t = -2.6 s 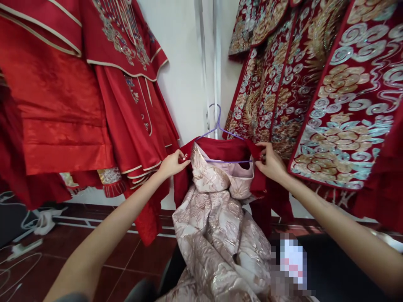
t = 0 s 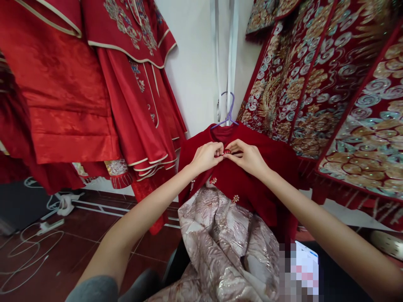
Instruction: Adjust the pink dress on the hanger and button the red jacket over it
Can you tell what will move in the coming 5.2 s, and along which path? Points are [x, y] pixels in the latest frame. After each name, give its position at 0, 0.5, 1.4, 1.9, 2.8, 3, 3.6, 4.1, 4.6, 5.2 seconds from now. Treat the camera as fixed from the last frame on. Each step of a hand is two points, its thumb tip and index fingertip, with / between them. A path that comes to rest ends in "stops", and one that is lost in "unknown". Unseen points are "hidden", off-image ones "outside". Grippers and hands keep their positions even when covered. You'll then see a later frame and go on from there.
right hand: [225, 156]/[227, 151] [228, 160]/[229, 148] [211, 190]/[215, 178] [205, 163]/[207, 159] [206, 170]/[206, 167] [205, 171]/[205, 168] stops

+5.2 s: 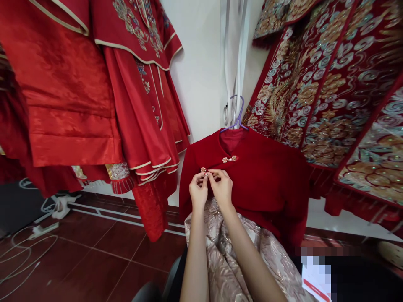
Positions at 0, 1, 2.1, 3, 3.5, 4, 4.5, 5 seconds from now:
left hand: [207, 177]/[207, 173] [199, 186]/[201, 181] [200, 188]/[203, 181] [199, 186]/[186, 173] [199, 185]/[185, 173] [202, 187]/[201, 183] [215, 194]/[214, 192] [210, 202]/[206, 196]
right hand: [212, 174]/[210, 172] [232, 198]/[233, 193] [229, 201]/[230, 202] [229, 203]/[230, 203] [229, 203]/[230, 202] [232, 207]/[230, 202] [220, 206]/[220, 203] [213, 195]/[214, 193]

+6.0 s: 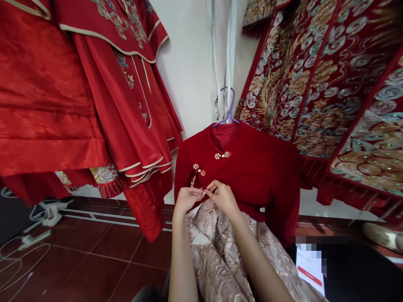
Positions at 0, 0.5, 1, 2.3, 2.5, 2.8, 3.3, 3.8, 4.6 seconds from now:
red velvet jacket: [238, 171] [236, 170] [238, 169] [236, 172] [236, 171] [238, 170] [241, 170] [243, 171] [247, 172]
left hand: [207, 196]/[204, 192] [183, 178]/[183, 175] [202, 195]/[203, 190] [209, 195]/[203, 191] [199, 177]/[200, 178] [199, 172]/[200, 169] [199, 170]/[201, 169] [202, 172]/[204, 173] [213, 172]/[208, 176]
right hand: [208, 191]/[207, 190] [231, 172]/[231, 170] [218, 186]/[216, 187] [209, 196]/[208, 191] [211, 193]/[209, 189] [215, 196]/[211, 191] [219, 198]/[215, 193] [217, 203]/[211, 196] [233, 220]/[227, 214]

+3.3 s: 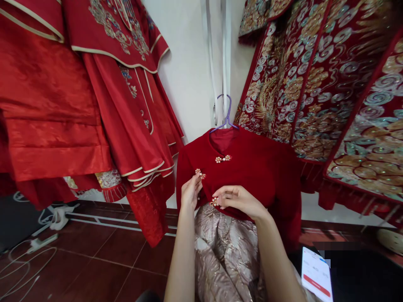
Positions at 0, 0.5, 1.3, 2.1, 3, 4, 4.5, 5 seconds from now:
red velvet jacket: [238, 174] [239, 175] [242, 176] [244, 179] [242, 181] [245, 155] [261, 181] [259, 196]
left hand: [199, 174]/[201, 174] [202, 176]/[203, 177] [212, 176]/[207, 180] [225, 164]/[226, 161] [224, 163]/[226, 160] [192, 150]/[183, 147] [181, 147]/[188, 155] [174, 157]/[187, 169]
right hand: [217, 202]/[213, 198] [216, 207]/[210, 201] [231, 225]/[225, 219] [246, 215]/[230, 209] [237, 167]/[236, 163] [292, 151]/[285, 143] unknown

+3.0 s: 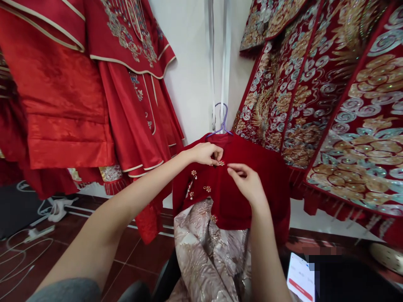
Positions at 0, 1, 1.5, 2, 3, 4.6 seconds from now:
pink brocade dress: [211, 250] [211, 250] [211, 250] [211, 250] [218, 229] [221, 230]
red velvet jacket: [232, 183] [237, 159] [250, 184] [249, 199] [181, 193] [181, 193]
purple hanger: [222, 131] [222, 131] [222, 131] [222, 131] [222, 131] [223, 144]
left hand: [218, 165]/[220, 163] [190, 152]/[182, 149] [180, 149]/[186, 156] [173, 158]/[185, 170] [180, 158]/[178, 170] [204, 134]/[203, 143]
right hand: [228, 170]/[229, 167] [282, 159]/[276, 152] unknown

